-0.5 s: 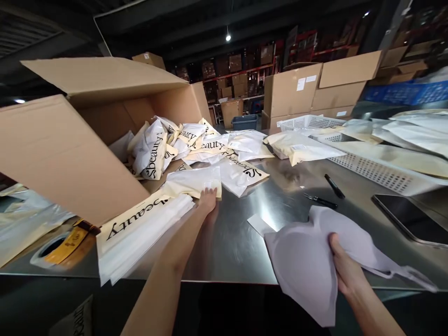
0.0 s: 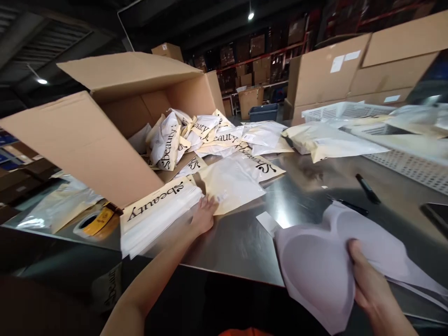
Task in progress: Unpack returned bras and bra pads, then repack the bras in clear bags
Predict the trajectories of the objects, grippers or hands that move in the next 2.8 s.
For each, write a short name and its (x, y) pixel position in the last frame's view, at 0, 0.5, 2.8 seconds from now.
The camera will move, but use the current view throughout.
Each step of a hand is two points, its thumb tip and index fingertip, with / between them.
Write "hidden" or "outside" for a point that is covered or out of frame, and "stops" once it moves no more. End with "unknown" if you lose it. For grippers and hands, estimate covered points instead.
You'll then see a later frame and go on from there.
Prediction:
lilac bra with hang tags: (336, 257) (334, 260) (281, 271)
frosted cream bag with beauty logo: (160, 210) (159, 214) (247, 217)
left hand: (209, 215)/(217, 204) (167, 208)/(168, 213) (246, 253)/(250, 250)
right hand: (342, 243)/(341, 248) (339, 240)/(335, 244) (328, 259)/(288, 249)

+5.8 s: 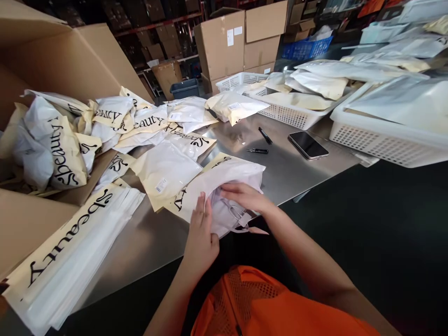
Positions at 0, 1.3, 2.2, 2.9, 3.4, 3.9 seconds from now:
lilac bra with hang tags: (227, 207) hidden (204, 184) hidden hidden hidden
frosted cream bag with beauty logo: (214, 189) (213, 195) (190, 180) (190, 201) (201, 205) (234, 194)
left hand: (207, 232)/(209, 196) (213, 248)/(218, 227) (130, 216)/(136, 210) (213, 166)/(214, 151) (241, 172)/(236, 171) (179, 164)/(178, 167)
right hand: (224, 190)/(222, 191) (215, 207)/(215, 209) (249, 181)/(255, 169) (243, 156)/(241, 153) (246, 169)/(237, 162) (298, 145)/(296, 143)

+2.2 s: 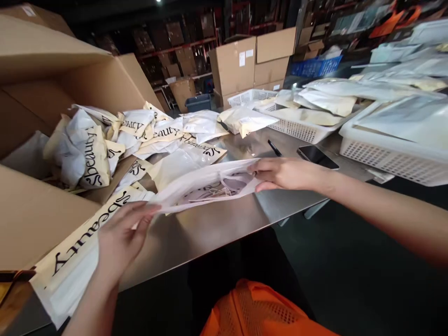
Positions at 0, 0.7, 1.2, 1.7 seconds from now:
frosted cream bag with beauty logo: (206, 185) (206, 203) (218, 206) (243, 202)
left hand: (153, 213)/(158, 208) (229, 173)/(229, 160) (253, 179)/(248, 178) (193, 171)/(192, 174)
right hand: (259, 188)/(265, 178) (255, 165)/(252, 163) (258, 177)/(249, 170) (307, 158)/(304, 156)

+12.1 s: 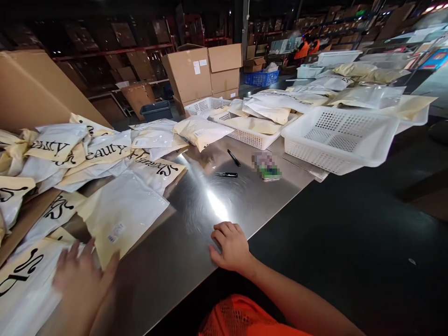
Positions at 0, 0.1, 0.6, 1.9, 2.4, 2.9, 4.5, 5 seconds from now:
frosted cream bag with barcode sticker: (122, 213) (123, 209) (169, 247) (131, 280) (146, 289) hidden (151, 280) (171, 254)
right hand: (210, 245)/(212, 238) (211, 243)/(213, 238) (212, 249)/(215, 228) (182, 243)/(199, 239) (200, 285)/(220, 296) unknown

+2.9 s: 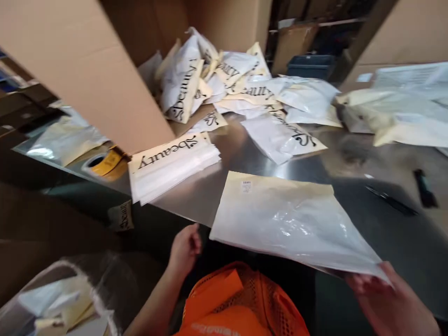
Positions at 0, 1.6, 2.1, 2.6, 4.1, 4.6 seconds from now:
frosted cream bag with barcode sticker: hidden (293, 230) (298, 223) (286, 225) stops
folded lilac bra: hidden hidden hidden (295, 227) (284, 218) (271, 216)
left hand: (198, 225)/(196, 241) (274, 189)/(272, 191) (279, 225)/(287, 203) (264, 273)/(266, 266) unknown

